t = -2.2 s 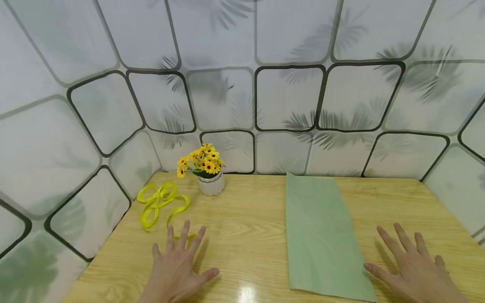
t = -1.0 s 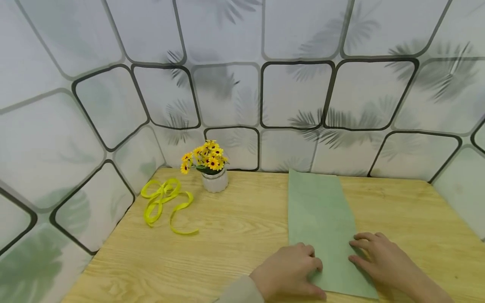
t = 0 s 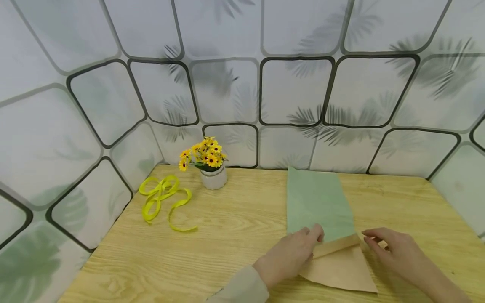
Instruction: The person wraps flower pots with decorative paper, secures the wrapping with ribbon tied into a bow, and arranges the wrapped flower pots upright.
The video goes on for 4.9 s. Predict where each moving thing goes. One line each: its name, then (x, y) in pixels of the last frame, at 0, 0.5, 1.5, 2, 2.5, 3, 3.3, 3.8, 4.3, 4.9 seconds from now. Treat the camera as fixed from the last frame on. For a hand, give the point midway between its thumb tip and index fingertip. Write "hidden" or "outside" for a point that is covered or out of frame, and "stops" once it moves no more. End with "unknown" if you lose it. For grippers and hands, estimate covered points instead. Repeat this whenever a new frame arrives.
green and tan wrapping paper: (321, 223) (318, 222) (310, 223) (303, 221) (302, 224) stops
left hand: (316, 244) (315, 242) (285, 228) (271, 244) (258, 254) (253, 266) (248, 262) (249, 259) (219, 187) (212, 174)
right hand: (361, 238) (347, 263) (346, 262) (359, 263) (363, 262) stops

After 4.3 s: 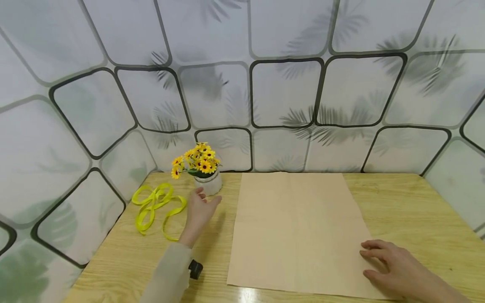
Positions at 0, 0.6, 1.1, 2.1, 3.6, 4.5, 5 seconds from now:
white pot of yellow flowers: (205, 170) (203, 170) (203, 169) (203, 170) (242, 180) (272, 196) (289, 198)
left hand: (213, 192) (206, 179) (206, 179) (210, 178) (243, 187) (271, 203) (288, 206)
right hand: (361, 263) (361, 264) (362, 265) (359, 261) (299, 221) (289, 210) (310, 219)

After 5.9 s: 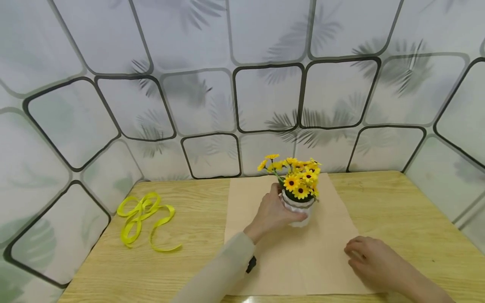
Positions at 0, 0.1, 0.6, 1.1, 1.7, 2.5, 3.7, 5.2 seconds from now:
white pot of yellow flowers: (299, 192) (300, 190) (305, 192) (304, 197) (303, 197) (304, 197) (313, 191) (324, 188)
left hand: (296, 199) (298, 198) (301, 198) (301, 201) (286, 223) (279, 237) (283, 202) (295, 192)
right hand: (344, 258) (345, 258) (345, 258) (344, 258) (332, 222) (305, 199) (313, 196) (319, 194)

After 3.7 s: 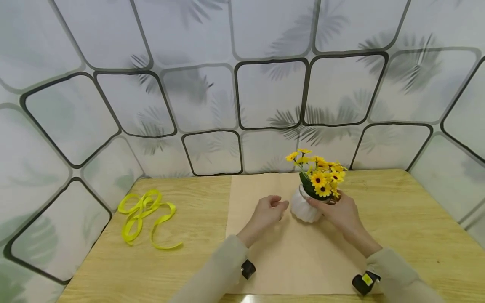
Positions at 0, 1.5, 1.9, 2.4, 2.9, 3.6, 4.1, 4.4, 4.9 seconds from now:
white pot of yellow flowers: (316, 190) (327, 187) (327, 193) (329, 200) stops
left hand: (285, 201) (297, 191) (300, 191) (301, 193) (300, 191) (304, 193) stops
right hand: (316, 195) (322, 193) (321, 193) (319, 199) (318, 201) (319, 221) (323, 212) (319, 205) (315, 210)

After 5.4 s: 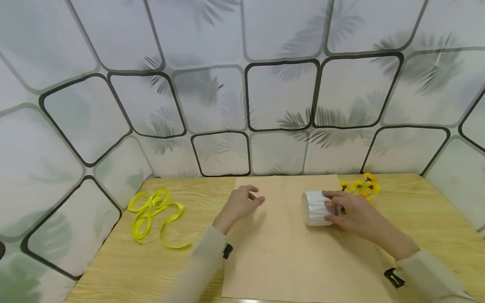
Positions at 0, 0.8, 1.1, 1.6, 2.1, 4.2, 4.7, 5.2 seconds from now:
green and tan wrapping paper: (296, 232) (294, 233) (295, 233) (289, 231) (271, 229) hidden (283, 223) (295, 217)
white pot of yellow flowers: (334, 206) (337, 209) (337, 208) (334, 208) (315, 207) (305, 207) (308, 207) (319, 213)
left hand: (262, 195) (234, 208) (232, 211) (229, 212) (215, 199) unknown
right hand: (328, 217) (333, 222) (333, 222) (327, 221) (307, 219) (294, 217) (295, 216) unknown

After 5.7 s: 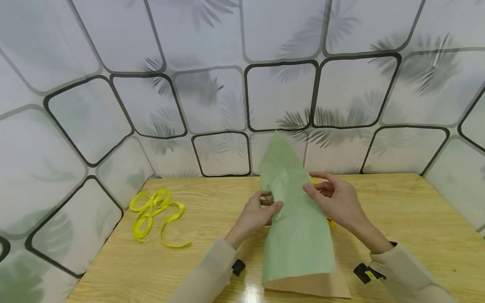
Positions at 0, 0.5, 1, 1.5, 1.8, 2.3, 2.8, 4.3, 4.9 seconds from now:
green and tan wrapping paper: (296, 216) (301, 218) (301, 218) (301, 219) (300, 218) (299, 219) (300, 218) (292, 205) (290, 205)
white pot of yellow flowers: (330, 219) (330, 193) (332, 192) (331, 191) (332, 191) (331, 193) (330, 190) (275, 170) (271, 170)
left hand: (276, 197) (280, 195) (282, 195) (285, 201) (285, 201) (285, 201) (285, 202) (279, 208) (278, 205)
right hand: (307, 180) (320, 191) (320, 192) (320, 202) (321, 199) (298, 220) (298, 215) (291, 208) (284, 206)

